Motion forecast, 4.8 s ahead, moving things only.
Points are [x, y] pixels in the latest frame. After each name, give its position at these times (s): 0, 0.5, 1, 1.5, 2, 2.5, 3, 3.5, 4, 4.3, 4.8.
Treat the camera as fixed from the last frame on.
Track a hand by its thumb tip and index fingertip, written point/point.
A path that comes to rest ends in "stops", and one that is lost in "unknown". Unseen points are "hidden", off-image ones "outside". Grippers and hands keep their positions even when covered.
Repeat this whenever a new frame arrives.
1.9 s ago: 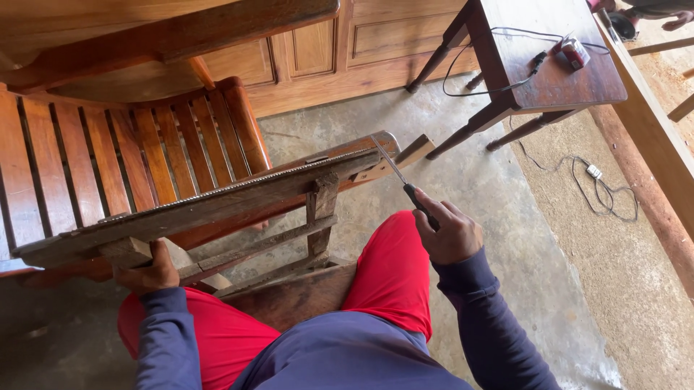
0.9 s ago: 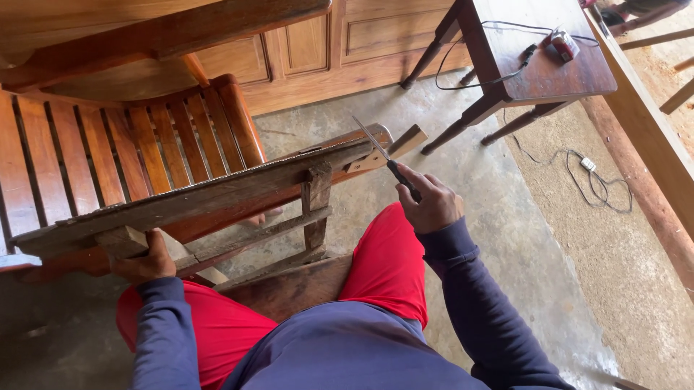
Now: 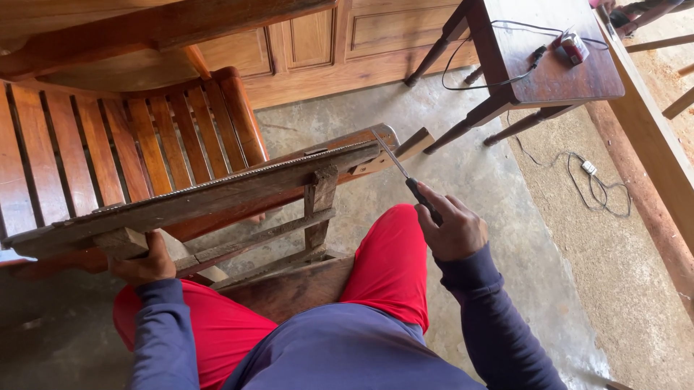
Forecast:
metal file with black handle: [406, 177] [401, 155] [393, 165] [406, 180] [396, 154] [397, 169] [385, 143] [394, 154] [405, 170] [375, 134] [397, 156]
right hand: [420, 209]/[421, 185] [412, 184]/[417, 161] [405, 195]/[408, 174] [420, 213]/[421, 190] [409, 184]/[413, 161] [409, 200]/[410, 178] [396, 170]/[397, 148] [408, 184]/[411, 162] [418, 201]/[420, 178] [386, 153]/[384, 137] [412, 183]/[414, 159]

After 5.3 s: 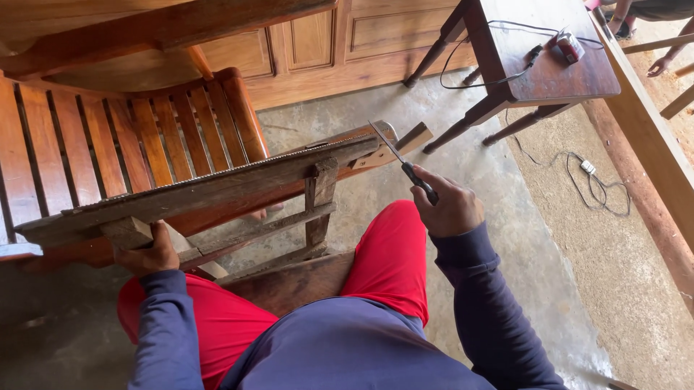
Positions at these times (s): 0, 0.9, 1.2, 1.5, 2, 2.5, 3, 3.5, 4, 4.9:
metal file with black handle: [402, 161] [387, 132] [394, 146] [394, 153] [386, 145] [388, 151] [396, 154] [394, 160] [394, 160] [393, 149]
right hand: [416, 191]/[417, 169] [397, 155]/[398, 135] [409, 175]/[412, 153] [408, 182]/[412, 160] [398, 175]/[400, 153] [401, 178]/[404, 156] [407, 183]/[411, 160] [406, 189]/[408, 168] [405, 191]/[406, 169] [406, 178]/[408, 155]

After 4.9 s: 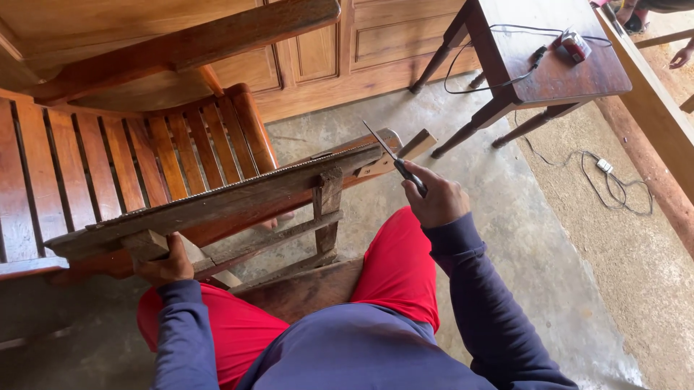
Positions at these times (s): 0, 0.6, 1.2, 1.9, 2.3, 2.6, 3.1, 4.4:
metal file with black handle: [394, 157] [386, 149] [390, 156] [392, 154] [390, 155] [394, 162] [400, 168] [403, 170]
right hand: [408, 185]/[409, 163] [397, 173]/[395, 153] [402, 181]/[402, 159] [405, 182]/[404, 160] [405, 177]/[407, 155] [407, 187]/[409, 165] [412, 195]/[417, 172] [413, 200]/[417, 177]

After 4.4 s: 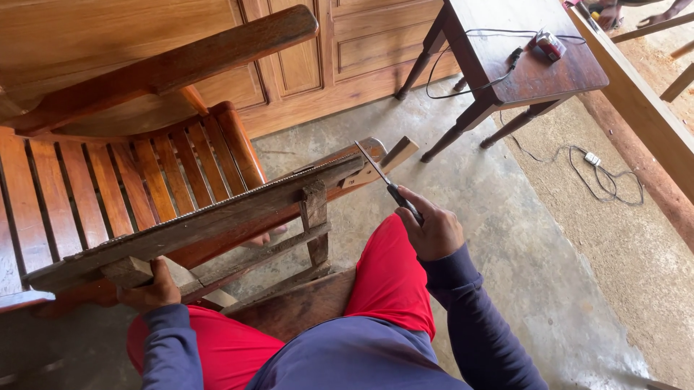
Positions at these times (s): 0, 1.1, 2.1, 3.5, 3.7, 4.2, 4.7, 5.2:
metal file with black handle: [388, 182] [382, 177] [389, 175] [386, 186] [386, 186] [384, 163] [385, 176] [386, 183]
right hand: [400, 211]/[403, 188] [395, 207]/[395, 187] [401, 203]/[406, 178] [399, 219]/[398, 196] [399, 221]/[398, 196] [397, 190]/[397, 170] [399, 204]/[400, 183] [399, 211]/[400, 189]

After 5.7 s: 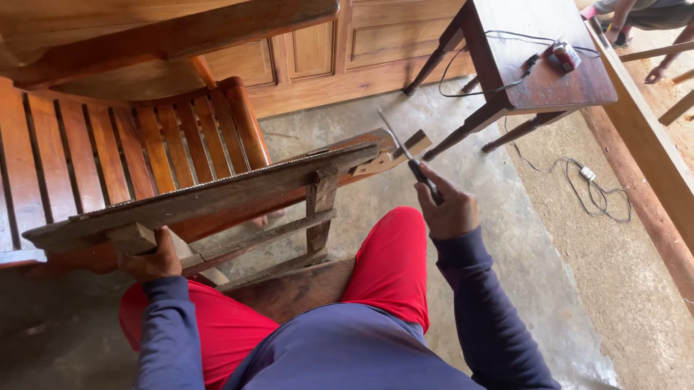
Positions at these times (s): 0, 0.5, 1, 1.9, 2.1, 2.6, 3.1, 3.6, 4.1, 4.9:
metal file with black handle: [409, 157] [397, 165] [392, 156] [392, 143] [395, 155] [393, 165] [397, 178] [403, 177] stops
right hand: [420, 184]/[426, 163] [408, 194]/[412, 171] [404, 178]/[408, 161] [399, 169]/[404, 150] [404, 181]/[410, 161] [402, 193]/[406, 173] [405, 207]/[409, 185] [409, 207]/[415, 185] [413, 202]/[419, 182] [413, 200]/[418, 181]

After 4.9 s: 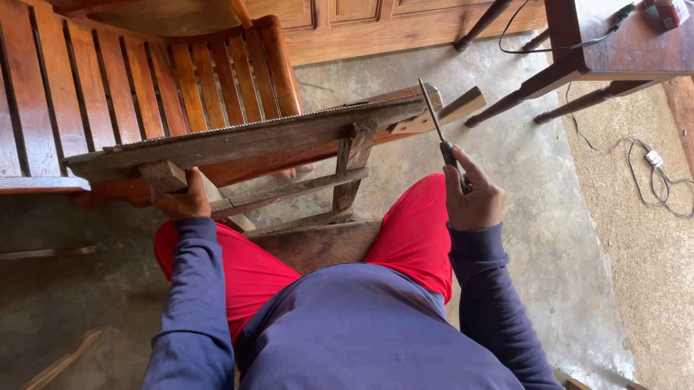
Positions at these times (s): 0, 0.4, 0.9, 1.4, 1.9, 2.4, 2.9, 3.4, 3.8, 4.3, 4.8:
metal file with black handle: [441, 136] [443, 141] [448, 120] [443, 124] [443, 125] [444, 134] [443, 109] [437, 123] [444, 135] [436, 105] [436, 114]
right hand: [449, 168]/[458, 148] [449, 172]/[457, 151] [453, 151]/[460, 129] [449, 154]/[457, 133] [451, 156]/[460, 134] [453, 163]/[460, 143] [450, 139]/[457, 119] [445, 152]/[453, 132] [451, 164]/[457, 145] [444, 131]/[450, 113] [444, 139]/[450, 120]

